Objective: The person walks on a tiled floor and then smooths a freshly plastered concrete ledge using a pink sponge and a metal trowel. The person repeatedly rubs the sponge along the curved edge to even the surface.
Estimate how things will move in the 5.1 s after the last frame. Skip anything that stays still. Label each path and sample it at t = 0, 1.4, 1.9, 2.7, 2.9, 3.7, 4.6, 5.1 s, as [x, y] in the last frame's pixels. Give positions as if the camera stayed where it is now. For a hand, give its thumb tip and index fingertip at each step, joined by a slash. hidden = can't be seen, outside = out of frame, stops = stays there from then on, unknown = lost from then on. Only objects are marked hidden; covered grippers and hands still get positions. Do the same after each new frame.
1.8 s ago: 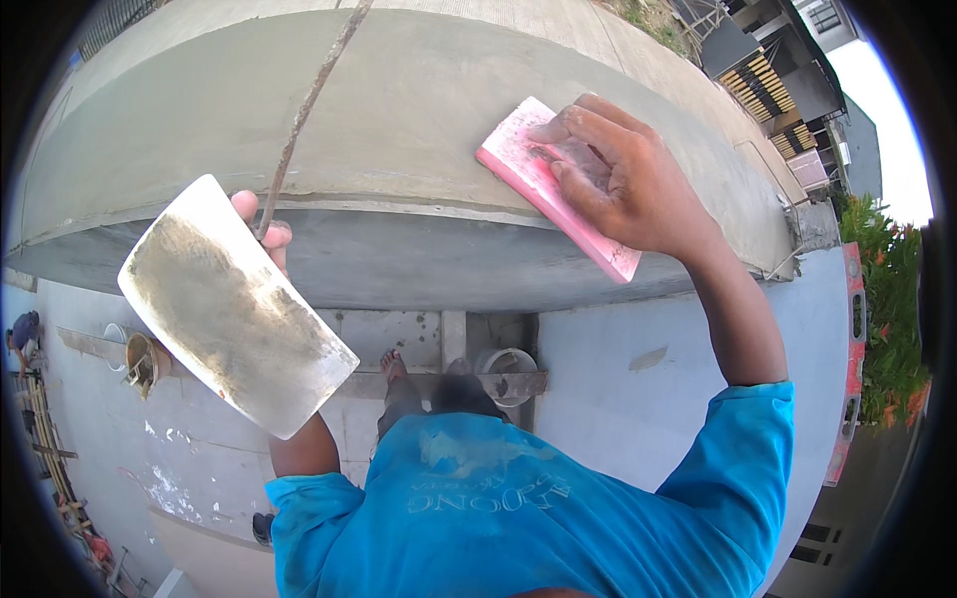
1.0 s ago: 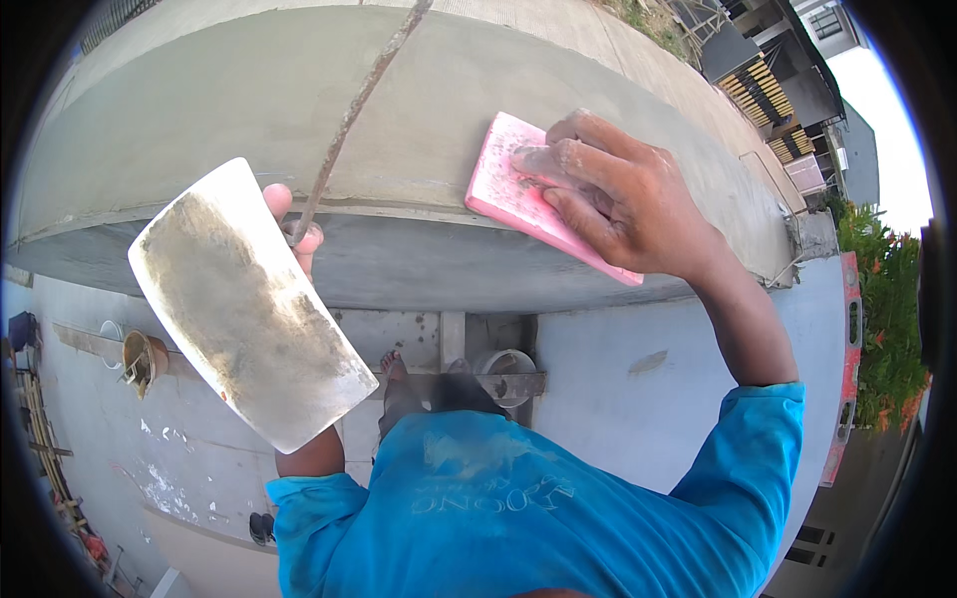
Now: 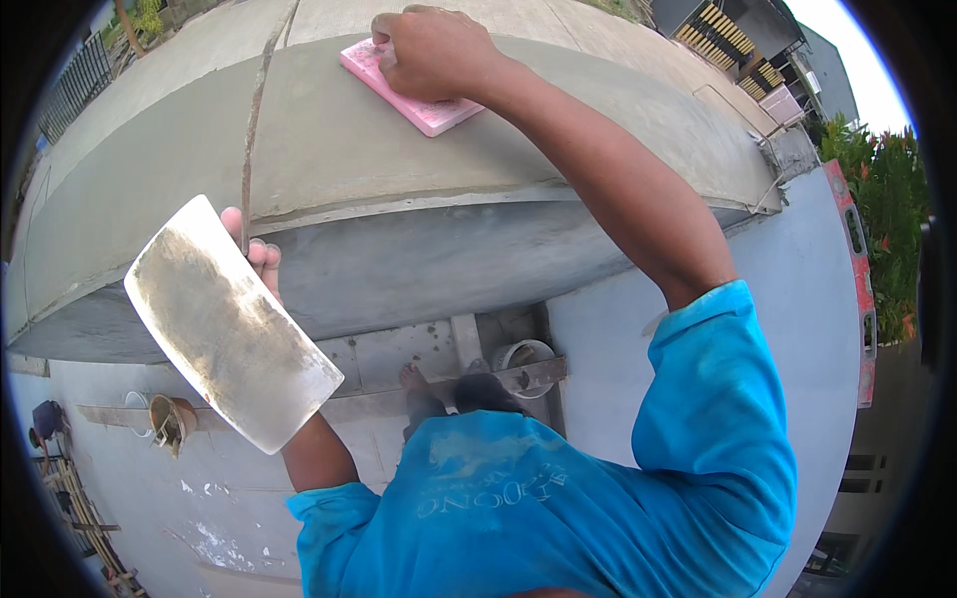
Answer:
pink sponge float: [411, 87] [507, 23] [522, 48] [546, 102] [617, 132] [495, 83] [596, 87] [650, 142]
white rectangular plastering trowel: [230, 323] [224, 330] [228, 327] [225, 329] [224, 333] [209, 359] [219, 374] [223, 434]
bent rebar clamp: [254, 117] [255, 122] [263, 129] [242, 136] [235, 135] [120, 208] [134, 190] [147, 141]
left hand: [181, 288]/[188, 231] [170, 327]/[174, 244] [177, 297]/[188, 233] [177, 284]/[188, 232] [171, 307]/[186, 233] [153, 368]/[151, 267] [173, 340]/[165, 277] [188, 426]/[185, 391]
right hand: [405, 57]/[400, 47] [506, 9]/[473, 7] [528, 42]/[517, 32] [534, 75]/[519, 61] [607, 104]/[592, 86] [488, 55]/[473, 46] [572, 57]/[571, 49] [641, 114]/[631, 102]

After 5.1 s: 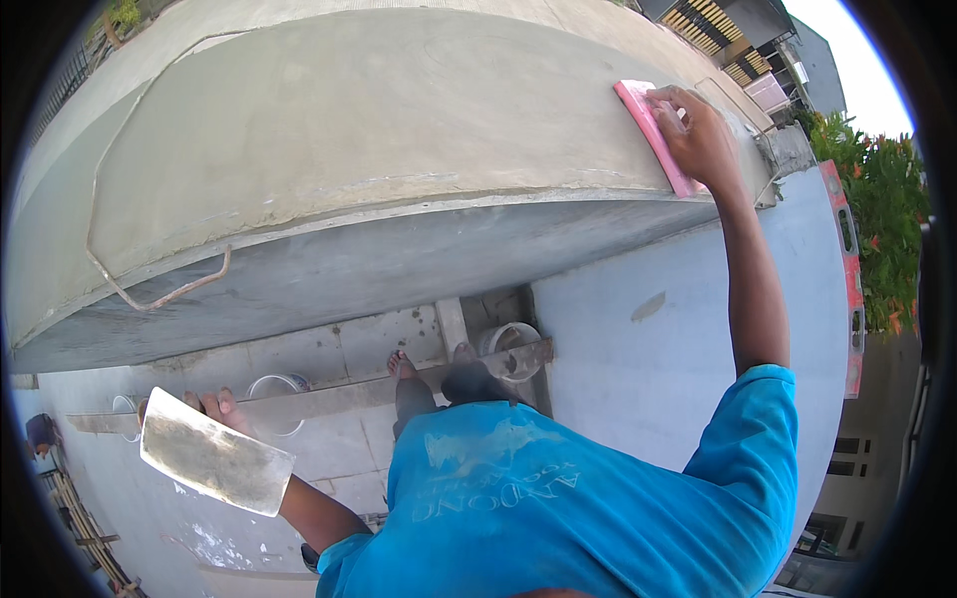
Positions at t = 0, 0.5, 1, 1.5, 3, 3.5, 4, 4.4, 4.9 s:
pink sponge float: [656, 138] [503, 147] [416, 146] [749, 243] [522, 293] [528, 288] [532, 289] [573, 287] [599, 278]
white rectangular plastering trowel: [214, 453] [269, 391] [262, 413] [252, 403] [459, 324] [468, 320] [471, 321] [503, 310] [565, 344]
bent rebar clamp: [752, 127] [752, 127] [752, 127] [752, 127] [752, 127] [735, 171] [701, 128] [703, 155] [703, 155]
left hand: [178, 448]/[170, 411] [212, 363]/[246, 347] [226, 362]/[237, 374] [197, 342]/[223, 344] [474, 270]/[491, 274] [470, 268]/[490, 277] [471, 271]/[495, 286] [513, 266]/[534, 288] [575, 330]/[582, 323]
right hand: [650, 108]/[638, 95] [525, 112]/[510, 94] [419, 129]/[412, 107] [760, 228]/[760, 214] [719, 168]/[720, 155] [732, 161]/[727, 155] [690, 152]/[691, 139] [622, 267]/[617, 251] [556, 377]/[554, 315]

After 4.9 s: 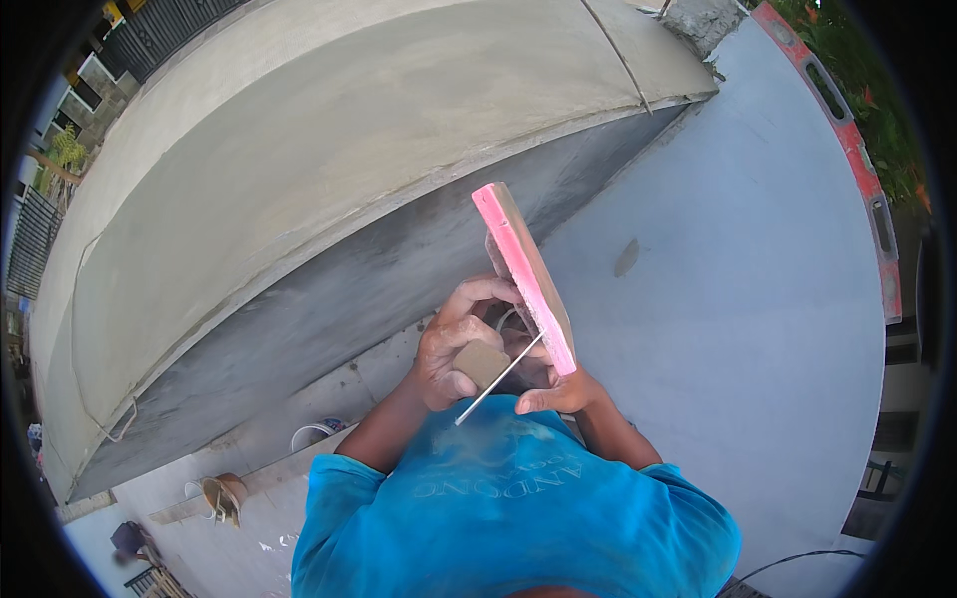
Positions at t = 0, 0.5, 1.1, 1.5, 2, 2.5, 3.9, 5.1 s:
pink sponge float: [525, 278] [437, 283] [320, 122] [448, 69] [455, 99] [445, 89] [402, 97] [509, 81]
white rectangular plastering trowel: [498, 380] [644, 363] [594, 311] [597, 311] [592, 307] [587, 308] [582, 308] [565, 295]
left hand: [458, 393]/[501, 356] [400, 353]/[384, 352] [302, 125]/[301, 72] [450, 46]/[448, 23] [457, 65]/[444, 43] [461, 69]/[452, 42] [376, 78]/[380, 59] [549, 54]/[566, 46]
right hand: [513, 410]/[498, 331] [647, 378]/[627, 328] [612, 302]/[594, 298] [611, 304]/[599, 299] [604, 300]/[593, 296] [597, 300]/[586, 297] [596, 297]/[580, 299] [577, 282]/[563, 283]

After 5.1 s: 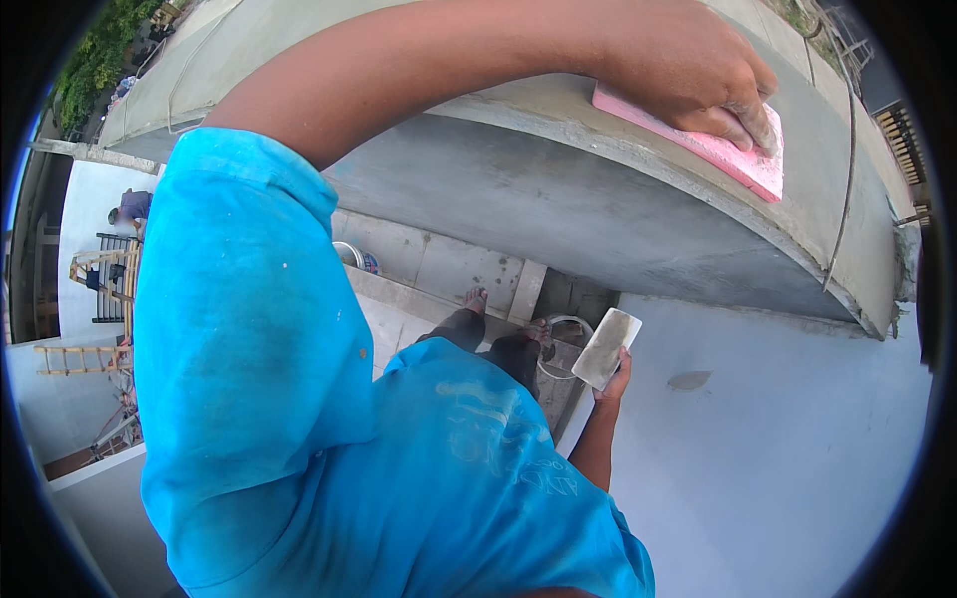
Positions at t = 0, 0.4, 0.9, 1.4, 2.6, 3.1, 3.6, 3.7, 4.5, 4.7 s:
pink sponge float: [695, 135] [376, 63] [319, 69] [419, 42] [565, 37] [610, 66] [651, 69] [648, 81] [697, 132] [567, 51]
white rectangular plastering trowel: [606, 348] [592, 384] [590, 386] [587, 378] [591, 383] [583, 389] stops
left hand: [745, 143]/[766, 152] [365, 54]/[401, 44] [323, 52]/[348, 35] [433, 16]/[448, 1] [635, 9]/outside [660, 32]/[653, 18] [687, 48]/[675, 33] [690, 61]/[684, 48] [707, 128]/[726, 120] [586, 31]/[597, 19]
right hand: [623, 349]/[614, 339] [606, 383]/[598, 372] [603, 386]/[598, 376] [601, 378]/[594, 369] [606, 385]/[599, 376] [596, 390]/[592, 383] stops

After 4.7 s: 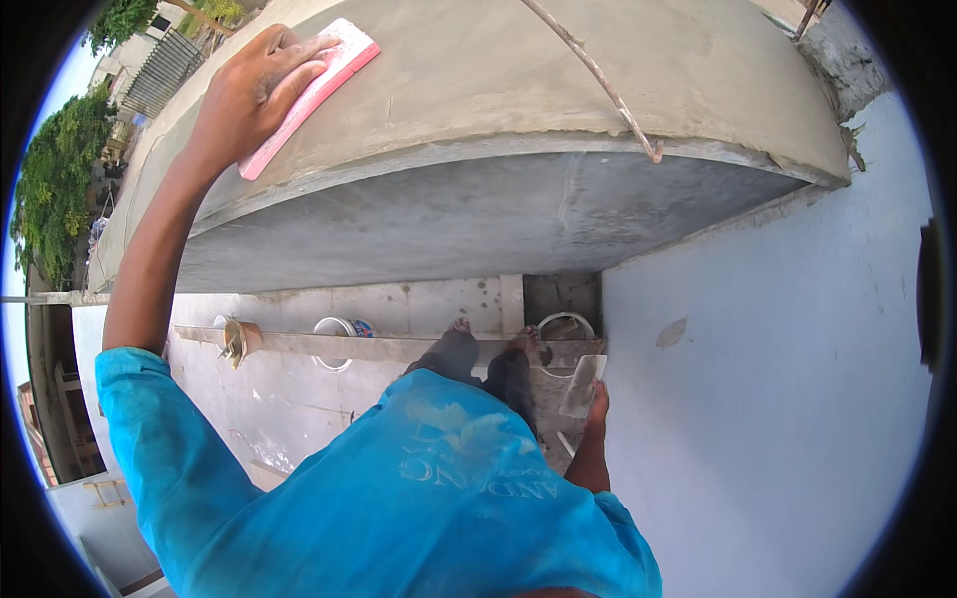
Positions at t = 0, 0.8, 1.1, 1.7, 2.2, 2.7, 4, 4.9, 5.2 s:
pink sponge float: [311, 94] [408, 103] [319, 107] [171, 209] [489, 40] [256, 186] [427, 320] [413, 349] [401, 343]
white rectangular plastering trowel: [583, 386] [582, 386] [576, 390] [572, 373] [564, 368] [557, 369] [501, 333] [521, 320] [467, 302]
left hand: [310, 69]/[325, 46] [404, 88]/[448, 71] [312, 102]/[341, 78] [164, 216]/[169, 197] [499, 32]/[524, 24] [241, 198]/[256, 174] [444, 299]/[489, 280] [409, 295]/[467, 302] [378, 295]/[428, 301]
right hand: [593, 381]/[589, 376] [595, 380]/[589, 379] [589, 384]/[583, 381] [582, 364]/[577, 359] [577, 363]/[571, 361] [566, 364]/[561, 366] [513, 360]/[487, 328] [454, 371]/[443, 343] [419, 375]/[400, 337]

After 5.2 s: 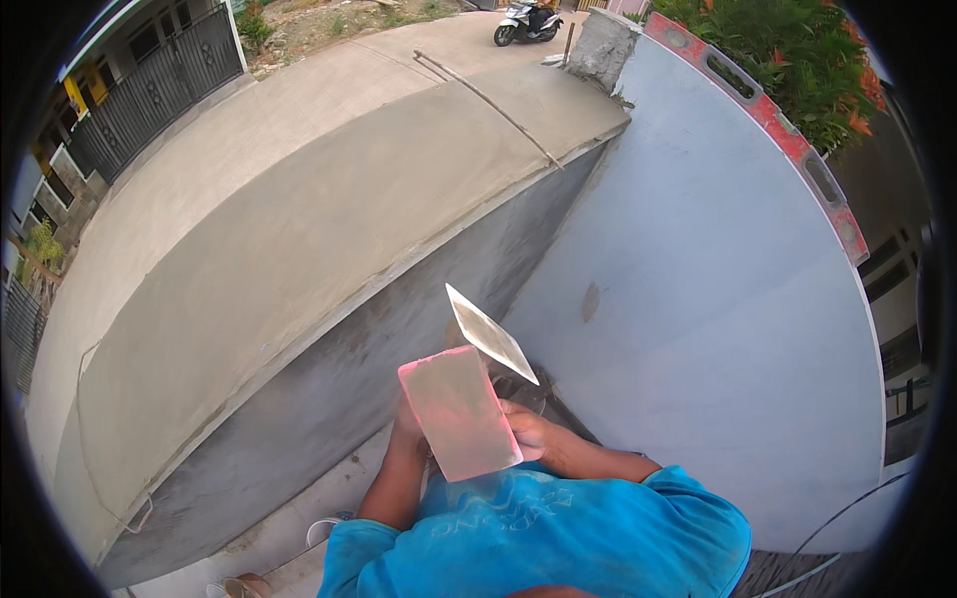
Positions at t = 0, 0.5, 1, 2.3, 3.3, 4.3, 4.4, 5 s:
pink sponge float: [459, 413] [545, 408] [627, 224] [594, 289] [613, 121] [584, 95] [590, 97] [607, 94]
white rectangular plastering trowel: [492, 333] [459, 371] [436, 371] [509, 340] hidden hidden hidden hidden
left hand: [423, 383]/[462, 358] [439, 372]/[438, 356] [407, 372]/[430, 346] [487, 321]/[506, 301] unknown
right hand: [493, 417]/[452, 412] [572, 406]/[540, 380] [645, 218]/[639, 194] [608, 306]/[592, 269] [606, 99]/[603, 99] [565, 76]/[556, 75] [567, 77]/[559, 76] [603, 74]/[594, 72]

